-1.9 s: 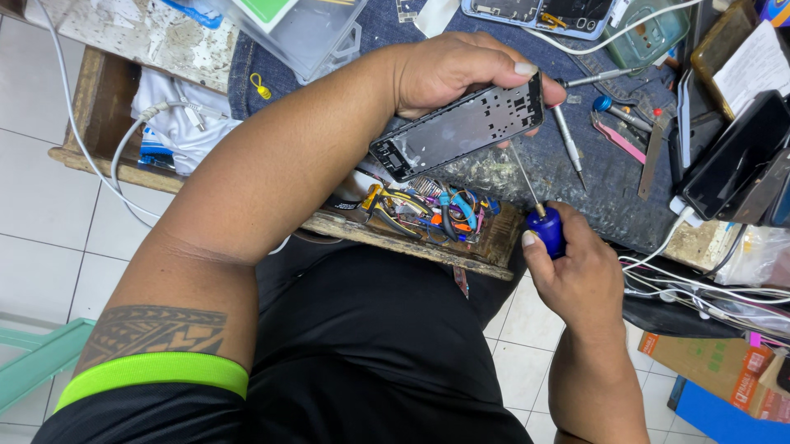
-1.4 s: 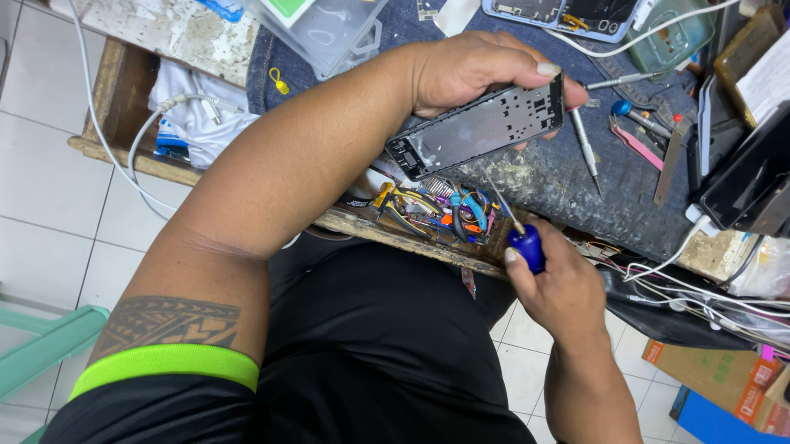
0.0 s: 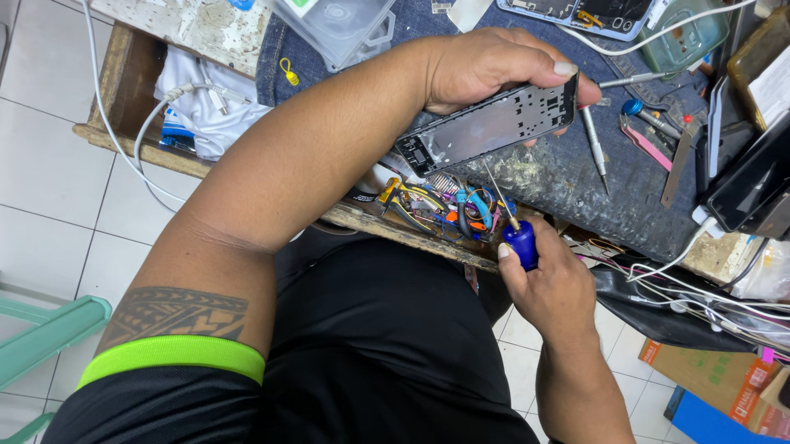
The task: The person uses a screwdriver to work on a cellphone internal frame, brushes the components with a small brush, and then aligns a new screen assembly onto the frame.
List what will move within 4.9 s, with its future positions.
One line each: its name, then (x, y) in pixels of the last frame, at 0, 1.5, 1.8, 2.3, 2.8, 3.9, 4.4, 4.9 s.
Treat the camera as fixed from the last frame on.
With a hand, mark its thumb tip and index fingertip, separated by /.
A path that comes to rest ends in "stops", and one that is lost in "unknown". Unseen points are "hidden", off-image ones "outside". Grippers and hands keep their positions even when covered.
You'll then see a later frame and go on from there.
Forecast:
phone internal frame: (488, 125) (492, 127) (495, 126) (494, 126) (495, 119) (507, 72) stops
blue electric rotary screwdriver tool: (520, 243) (495, 250) (490, 251) (485, 253) (488, 254) (502, 243) (500, 244) (494, 243)
left hand: (565, 79)/(593, 97) (563, 80)/(588, 100) (569, 81)/(594, 99) (567, 75)/(595, 96) (567, 52)/(600, 80) outside/(575, 11) outside/(575, 13) outside/(579, 16)
right hand: (504, 248)/(526, 219) (482, 255)/(499, 225) (476, 257)/(493, 229) (472, 258)/(491, 227) (474, 258)/(492, 227) (489, 248)/(505, 216) (487, 248)/(505, 219) (480, 248)/(496, 219)

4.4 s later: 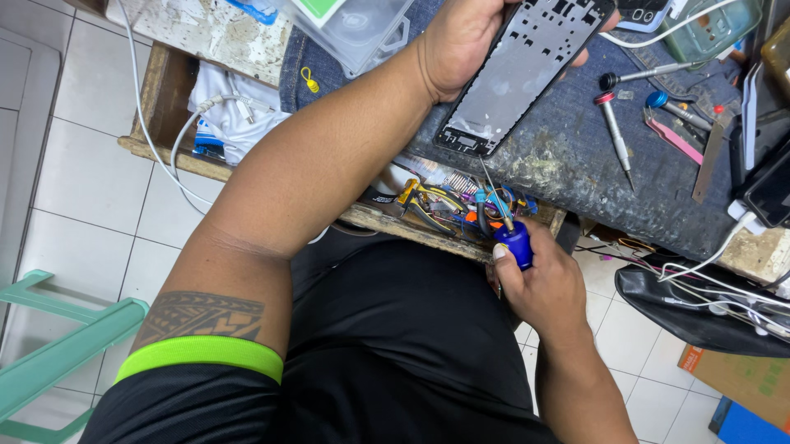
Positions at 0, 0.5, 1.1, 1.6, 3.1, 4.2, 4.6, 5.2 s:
phone internal frame: (523, 68) (523, 72) (524, 74) (531, 77) (462, 117) stops
blue electric rotary screwdriver tool: (515, 243) (508, 242) (504, 241) (494, 241) (579, 228) (573, 223) (565, 226) (545, 228)
left hand: outside/(591, 5) outside/(594, 7) outside/(598, 6) outside/(605, 11) (483, 129)/(550, 101) stops
right hand: (501, 247)/(520, 218) (493, 246)/(511, 217) (490, 246)/(509, 216) (479, 247)/(499, 213) (563, 237)/(585, 206) (556, 231)/(579, 199) (549, 234)/(571, 203) (529, 235)/(548, 205)

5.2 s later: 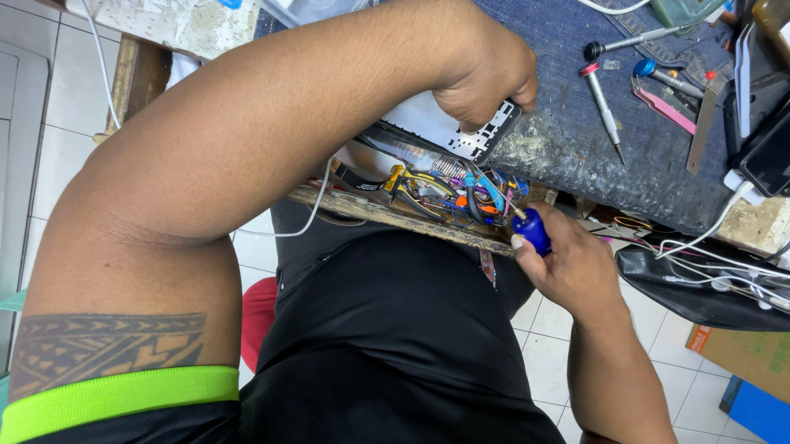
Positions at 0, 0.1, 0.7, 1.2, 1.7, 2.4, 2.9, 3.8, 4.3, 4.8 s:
phone internal frame: (434, 122) (437, 121) (441, 121) (439, 116) (447, 116) (475, 131) (615, 94) stops
blue electric rotary screwdriver tool: (531, 231) (529, 231) (586, 198) (579, 192) (578, 196) (621, 220) (617, 224) (604, 244) (603, 234) (625, 216)
left hand: (460, 130)/(527, 100) (462, 130)/(528, 100) (455, 120)/(517, 104) (451, 115)/(519, 100) (457, 116)/(525, 105) (498, 110)/(537, 57) (547, 159)/(560, 142) (503, 222)/(514, 203) (494, 198)/(502, 173) (480, 155)/(468, 150)
right hand: (515, 239)/(533, 207) (514, 238)/(531, 209) (569, 207)/(593, 176) (562, 202)/(590, 164) (562, 208)/(586, 168) (605, 231)/(621, 199) (597, 235)/(614, 199) (591, 266)/(586, 217) (582, 255)/(601, 205) (609, 242)/(629, 194)

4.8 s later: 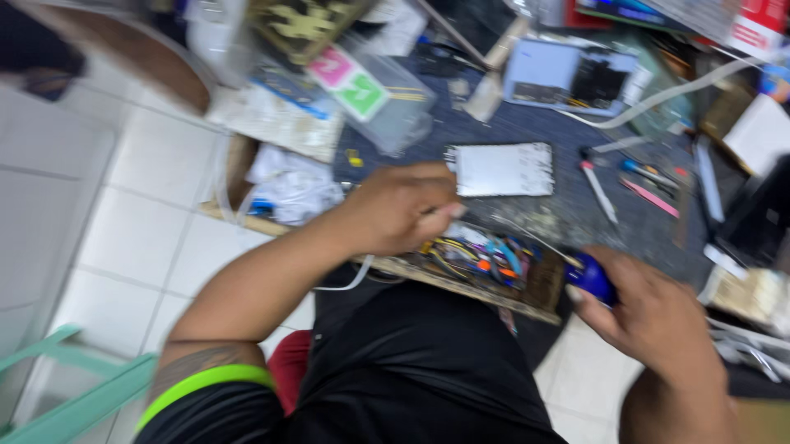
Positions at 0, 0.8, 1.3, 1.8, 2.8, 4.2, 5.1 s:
blue electric rotary screwdriver tool: (591, 277) (646, 292) outside outside hidden outside outside
right hand: (577, 300)/(594, 258) (605, 306)/(617, 273) outside outside (564, 266)/(567, 260) (474, 271)/(477, 261) (486, 281)/(487, 276)

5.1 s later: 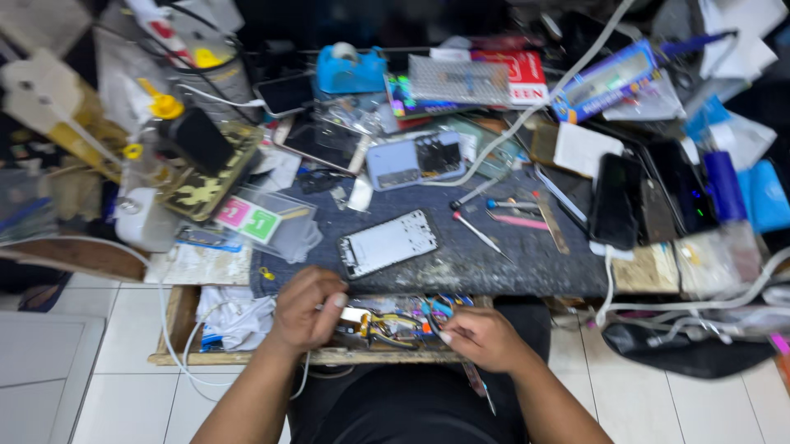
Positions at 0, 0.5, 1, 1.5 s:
left hand: (341, 292)/(339, 290) (389, 386)/(400, 341) (453, 426)/(476, 388) (433, 378)/(458, 343)
right hand: (447, 339)/(448, 333) (485, 344)/(481, 332) (588, 438)/(575, 386) (472, 374)/(462, 335)

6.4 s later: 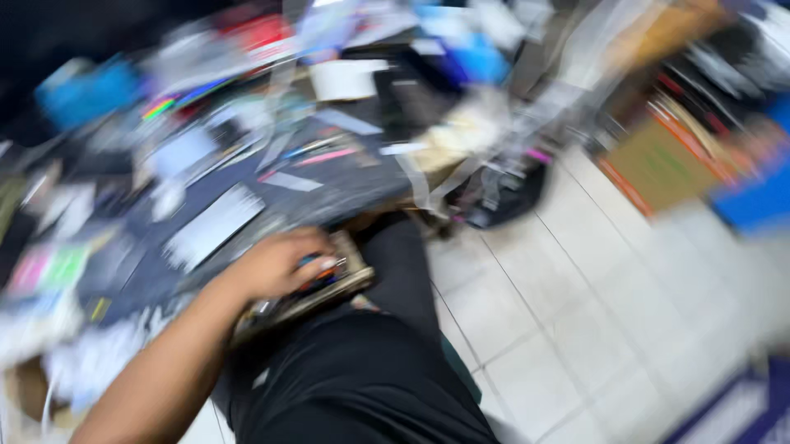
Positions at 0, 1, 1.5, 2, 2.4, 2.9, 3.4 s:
phone internal frame: (215, 227) (215, 227) (215, 227) (215, 227) (107, 310) (120, 311) (128, 307)
green toothbrush: hidden (215, 133) (223, 166) (177, 269) (168, 268) (164, 274) (173, 281)
left hand: (326, 267)/(328, 259) outside/(125, 442) outside (90, 408)/outside (90, 402)/outside (96, 401)/outside (91, 402)/outside
right hand: (733, 223)/(767, 216) (236, 172)/(255, 174) (261, 202)/(250, 194) (220, 272)/(187, 258) (216, 276)/(179, 264) (213, 286)/(175, 274) (220, 298)/(178, 289)

